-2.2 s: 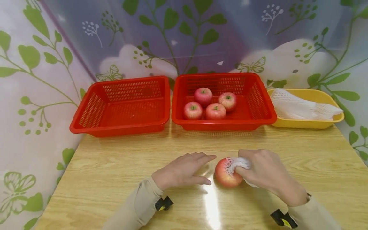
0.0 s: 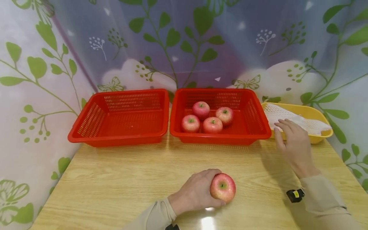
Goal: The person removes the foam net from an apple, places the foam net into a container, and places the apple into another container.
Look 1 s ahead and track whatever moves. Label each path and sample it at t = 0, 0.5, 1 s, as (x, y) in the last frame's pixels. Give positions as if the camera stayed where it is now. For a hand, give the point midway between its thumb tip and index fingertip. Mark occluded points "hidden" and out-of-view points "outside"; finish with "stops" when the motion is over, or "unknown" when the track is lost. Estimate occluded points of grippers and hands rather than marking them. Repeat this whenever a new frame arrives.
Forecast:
red-yellow apple: (223, 188) (224, 144) hidden
left hand: (221, 183) (225, 142) unknown
right hand: (270, 126) (259, 129) unknown

